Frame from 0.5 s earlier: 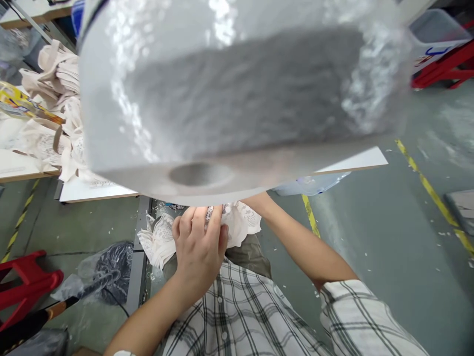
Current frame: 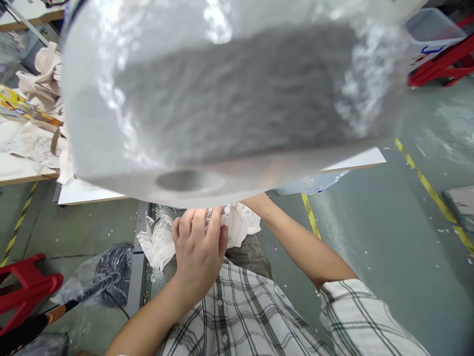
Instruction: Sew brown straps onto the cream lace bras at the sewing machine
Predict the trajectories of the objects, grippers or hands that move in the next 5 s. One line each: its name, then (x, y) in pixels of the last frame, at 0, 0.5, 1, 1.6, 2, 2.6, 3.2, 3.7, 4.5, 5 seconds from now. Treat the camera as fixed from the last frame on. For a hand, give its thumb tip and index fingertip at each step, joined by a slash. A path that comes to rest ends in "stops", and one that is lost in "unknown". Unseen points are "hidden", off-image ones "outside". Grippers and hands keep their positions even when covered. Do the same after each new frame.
cream lace bra piece: (221, 223) (217, 226) (216, 228) (214, 228) (256, 254) (242, 258) (240, 262) (273, 295) (160, 254) (149, 260)
brown strap: hidden hidden hidden hidden (242, 212) (240, 253) (237, 257) (266, 242) hidden hidden
left hand: (222, 227)/(220, 203) (212, 226)/(204, 207) (199, 214)/(198, 205) (194, 213)/(190, 206) (231, 251)/(238, 240) (238, 267)/(240, 284) (234, 270)/(234, 284) (231, 261)/(227, 241) (194, 250)/(192, 240) (137, 268)/(131, 259)

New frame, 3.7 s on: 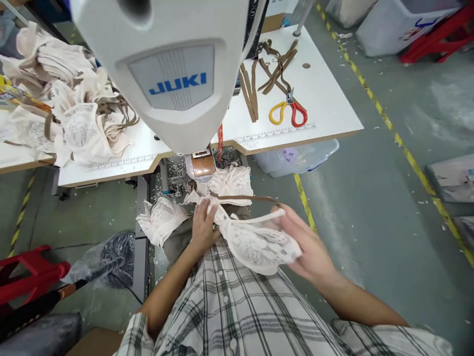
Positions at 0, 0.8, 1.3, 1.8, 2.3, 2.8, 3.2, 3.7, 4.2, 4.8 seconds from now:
cream lace bra piece: (256, 243) (161, 226) (153, 226) (154, 217) stops
cream lace bra piece: (231, 183) (231, 183) (231, 183) (204, 202) (211, 213) (216, 217) (220, 220) (226, 225) (206, 224) (222, 210)
brown strap: (254, 87) (254, 87) (254, 87) (254, 87) (264, 66) (251, 89) (249, 72) (237, 213) (265, 170) (228, 149)
left hand: (222, 225)/(217, 207) (189, 222)/(187, 214) (137, 235)/(131, 229) (193, 224)/(198, 218) (225, 198)/(221, 204) unknown
right hand: (276, 216)/(271, 222) (226, 181)/(228, 174) (201, 182)/(203, 182) (202, 275)/(205, 261) (261, 89)/(262, 95) (255, 28)/(255, 34) (260, 61)/(260, 75) (255, 159)/(246, 175) (306, 120)/(286, 129) (240, 140)/(233, 148)

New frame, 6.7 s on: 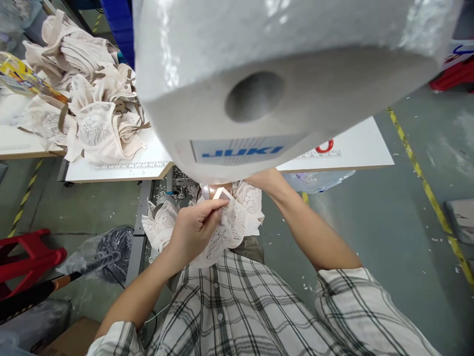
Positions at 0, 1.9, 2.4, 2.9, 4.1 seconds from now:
cream lace bra piece: (215, 237) (214, 227) (215, 226) (216, 226) (212, 213)
left hand: (219, 210)/(228, 203) (221, 193)/(226, 190) (222, 192)/(230, 190) (222, 194)/(228, 189) (203, 196)/(208, 187)

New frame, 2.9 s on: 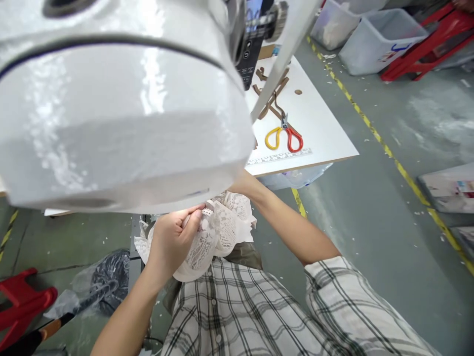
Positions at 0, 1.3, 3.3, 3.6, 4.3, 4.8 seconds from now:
cream lace bra piece: (197, 247) (194, 233) (203, 220) (205, 219) (199, 228) (197, 228)
left hand: (199, 213)/(206, 207) (183, 217)/(187, 207) (209, 224)/(208, 202) (200, 225)/(199, 207) (184, 208)/(180, 205) (186, 206)/(181, 205)
right hand: (201, 179)/(207, 180) (198, 178)/(195, 176) unknown

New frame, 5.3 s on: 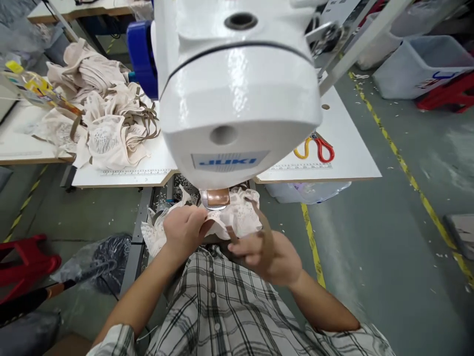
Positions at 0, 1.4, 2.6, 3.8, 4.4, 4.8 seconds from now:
cream lace bra piece: (215, 223) (217, 262) (228, 256) (246, 209) stops
cream lace bra piece: hidden hidden hidden (228, 256) (207, 275) (222, 270)
brown strap: hidden (230, 217) (229, 212) hidden (239, 214) (239, 214)
brown strap: (282, 128) (282, 128) (282, 128) (249, 228) (260, 219) (251, 213)
left hand: (213, 214)/(202, 223) (217, 248)/(226, 237) (226, 233)/(221, 242) (228, 240)/(219, 248) (210, 241)/(197, 253) (220, 238)/(211, 250)

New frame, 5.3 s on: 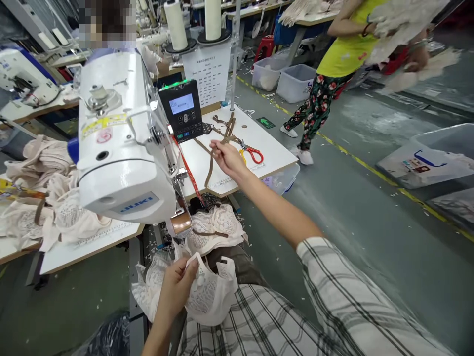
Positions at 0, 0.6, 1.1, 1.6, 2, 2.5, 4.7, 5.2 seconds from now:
cream lace bra piece: (210, 292) (209, 286) (211, 288) (212, 285) (197, 275) (198, 262) (185, 250) (189, 249)
brown strap: (210, 168) (193, 154) (193, 154) (193, 154) hidden hidden hidden hidden
brown strap: (203, 146) (210, 151) (222, 166) (209, 230) (207, 229) (184, 237) hidden hidden
left hand: (196, 259)/(191, 277) (197, 255)/(191, 274) (195, 257)/(194, 274) (204, 252)/(198, 269) (193, 253)/(191, 271) (194, 255)/(192, 249) (178, 228)/(187, 224) (179, 230)/(185, 222)
right hand: (217, 143)/(212, 142) (207, 148)/(212, 147) (218, 173)/(222, 180) (205, 229)/(200, 236) (212, 227)/(210, 229) (193, 231)/(193, 234) unknown

